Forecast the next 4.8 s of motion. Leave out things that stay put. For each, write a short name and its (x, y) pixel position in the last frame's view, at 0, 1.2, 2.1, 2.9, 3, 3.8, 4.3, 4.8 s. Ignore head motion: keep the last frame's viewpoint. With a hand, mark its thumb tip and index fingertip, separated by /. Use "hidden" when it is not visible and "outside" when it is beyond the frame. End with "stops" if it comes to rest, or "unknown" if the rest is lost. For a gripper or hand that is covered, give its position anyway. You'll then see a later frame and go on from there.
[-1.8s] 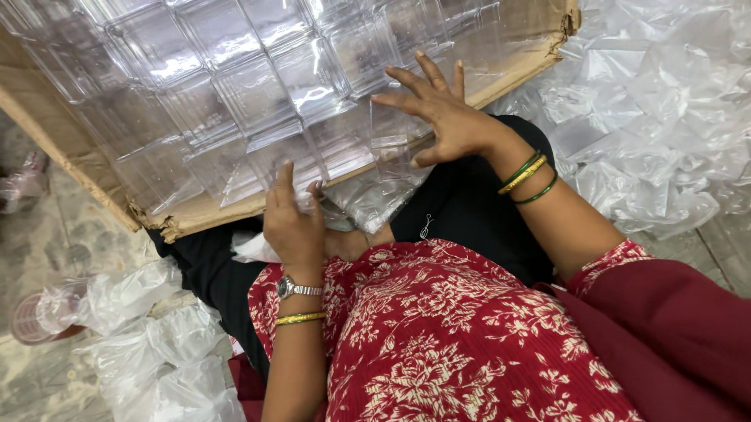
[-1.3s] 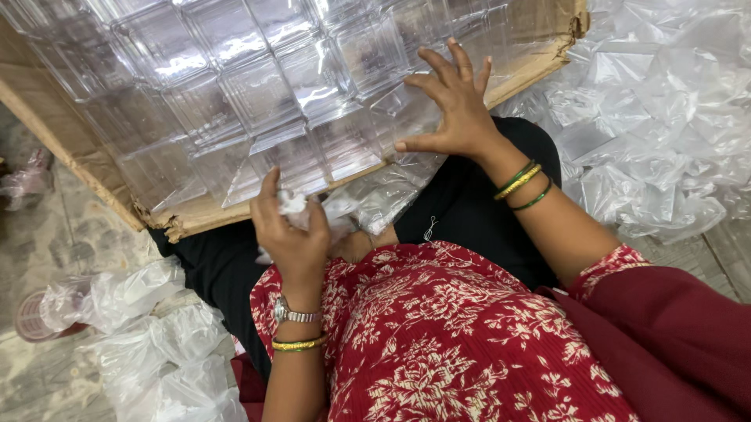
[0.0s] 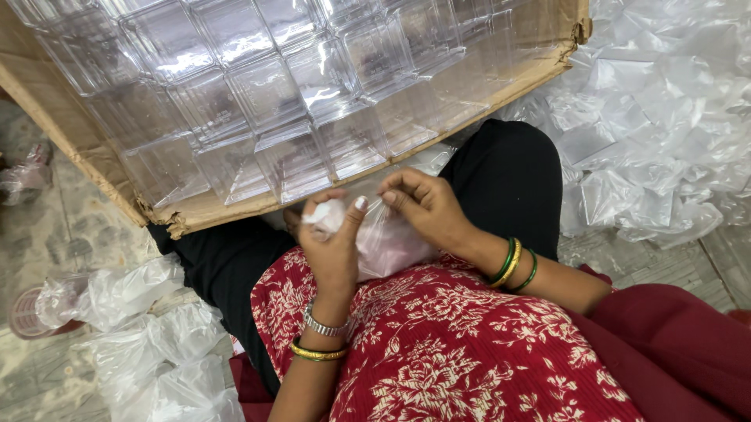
bunch of thin plastic bags: (373, 238) (363, 251) (255, 259) (338, 256) (357, 254) (350, 257) (381, 250) (375, 250)
translucent plastic bag: hidden (401, 250) (247, 180) (296, 218) (296, 223) (428, 286) (638, 133) (626, 73)
left hand: (360, 204)/(344, 196) (355, 214)/(357, 216) (258, 200)/(256, 182) (282, 213)/(285, 198) (287, 210)/(289, 194) (367, 200)/(371, 222) (386, 220)/(386, 204) (376, 218)/(375, 211)
right hand: (385, 198)/(379, 193) (423, 253)/(421, 254) (316, 152)/(297, 133) (348, 155)/(334, 152) (350, 184)/(337, 164) (423, 260)/(392, 253) (670, 133)/(687, 132) (602, 106)/(658, 92)

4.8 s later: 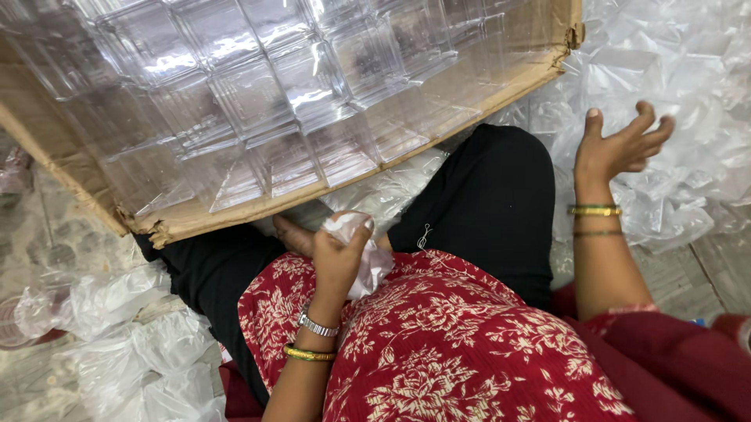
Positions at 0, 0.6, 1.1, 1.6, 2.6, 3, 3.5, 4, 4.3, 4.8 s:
bunch of thin plastic bags: (365, 258) (360, 252) (358, 262) (348, 264) (330, 233) (362, 247) (385, 219) (374, 209) (370, 222) (381, 239)
translucent plastic bag: hidden hidden (386, 236) (376, 224) (377, 221) (432, 240) (640, 101) (616, 97) stops
left hand: (366, 225)/(365, 218) (361, 222)/(340, 203) (351, 220)/(341, 217) (328, 207)/(331, 216) (312, 176)/(325, 181) (356, 174)/(359, 186) (373, 185)/(380, 176) (374, 190)/(374, 182) (373, 195)/(363, 175) (383, 201)/(373, 196)
right hand: (594, 111)/(649, 98) (368, 216)/(359, 209) (394, 194)/(389, 191) (419, 159)/(415, 155) (379, 148)/(360, 131) (432, 213)/(419, 215) (657, 98)/(676, 92) (497, 107)/(505, 103) (381, 198)/(376, 193) (402, 181)/(402, 172)

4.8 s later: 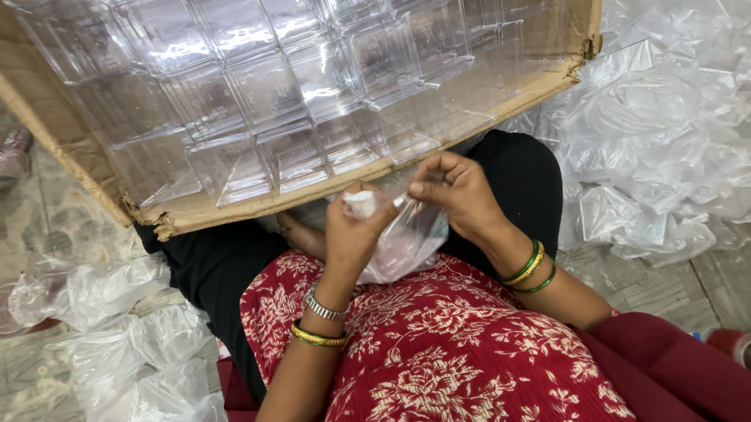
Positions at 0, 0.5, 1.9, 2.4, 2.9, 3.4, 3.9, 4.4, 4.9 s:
bunch of thin plastic bags: (390, 240) (381, 256) (385, 241) (400, 219) (393, 209) (398, 228) (406, 229) (419, 244) (428, 206)
translucent plastic bag: (413, 223) (415, 230) (446, 222) (638, 115) (638, 142) stops
translucent plastic bag: hidden hidden hidden hidden hidden hidden (438, 204) (453, 193) (431, 114)
left hand: (394, 203)/(383, 197) (384, 204)/(392, 208) (387, 164)/(395, 177) (400, 191)/(384, 162) (386, 180)/(386, 170) (400, 195)/(385, 180) (415, 185)/(409, 177) (436, 166)/(440, 173) (423, 123)/(401, 128)
right hand: (414, 183)/(415, 174) (435, 157)/(426, 169) (431, 189)/(409, 188) (664, 127)/(660, 119) (683, 145)/(702, 115) (411, 185)/(406, 179) (455, 164)/(446, 163) (520, 126)/(502, 131) (481, 87)/(473, 63)

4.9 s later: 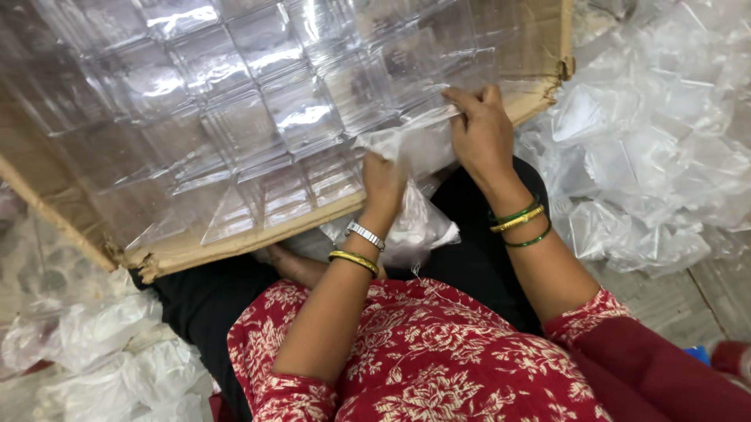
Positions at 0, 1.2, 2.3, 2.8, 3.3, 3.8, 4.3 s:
bunch of thin plastic bags: (417, 229) (258, 262) (218, 280) (217, 280) (215, 281) (340, 273) (337, 284)
translucent plastic bag: (413, 141) (618, 126) hidden hidden hidden hidden hidden
left hand: (407, 148)/(386, 153) (297, 182)/(298, 190) (288, 195)/(269, 214) (291, 196)/(273, 214) (292, 201)/(269, 208) (306, 237)/(285, 219) (281, 229)/(298, 227)
right hand: (458, 114)/(448, 93) (655, 129)/(639, 133) unknown

